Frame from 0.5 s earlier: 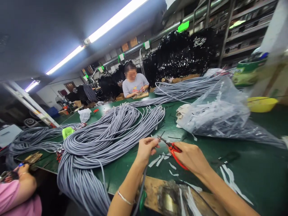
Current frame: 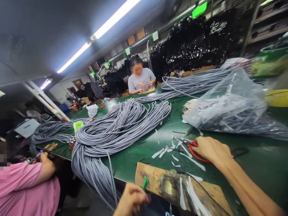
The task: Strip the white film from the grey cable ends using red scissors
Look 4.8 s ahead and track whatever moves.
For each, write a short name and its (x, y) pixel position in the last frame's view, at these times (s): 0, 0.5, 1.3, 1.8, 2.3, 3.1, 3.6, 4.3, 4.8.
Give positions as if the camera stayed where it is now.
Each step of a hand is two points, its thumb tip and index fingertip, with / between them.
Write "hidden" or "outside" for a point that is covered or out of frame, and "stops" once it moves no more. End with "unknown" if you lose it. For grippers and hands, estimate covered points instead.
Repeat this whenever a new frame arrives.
red scissors: (194, 148) (200, 145) stops
grey cable: (140, 207) (122, 211) hidden hidden hidden hidden hidden hidden hidden
grey cable: hidden hidden (88, 105) (77, 129) (55, 179) (133, 164) (134, 165) (133, 168) (135, 159)
left hand: (148, 195)/(146, 196) (149, 214)/(151, 212) (81, 127)/(83, 125) unknown
right hand: (193, 143)/(194, 148) (173, 148)/(171, 153) (171, 141)/(166, 143) (172, 143)/(166, 145) (160, 144)/(161, 148) (173, 131)/(172, 137) (173, 131)/(173, 132) (166, 141)/(165, 148) (172, 135)/(173, 140)

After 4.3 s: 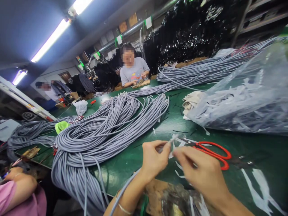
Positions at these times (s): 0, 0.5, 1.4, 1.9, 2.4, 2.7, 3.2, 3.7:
grey cable: (127, 184) (130, 175) (123, 184) (124, 185) (123, 188) (117, 183) (115, 187) (116, 187)
left hand: (168, 143)/(173, 144) (167, 141)/(171, 142) (167, 139)/(171, 145) (173, 141)/(175, 150) (170, 145)/(172, 149) (158, 136)/(161, 141) (165, 137)/(165, 147) (165, 134)/(162, 146)
right hand: (172, 151)/(169, 159) (180, 143)/(178, 147) (178, 147)/(176, 153) (176, 144)/(175, 154) (178, 148)/(173, 153) (168, 160)/(164, 165) (176, 139)/(176, 142) (169, 150)/(169, 156)

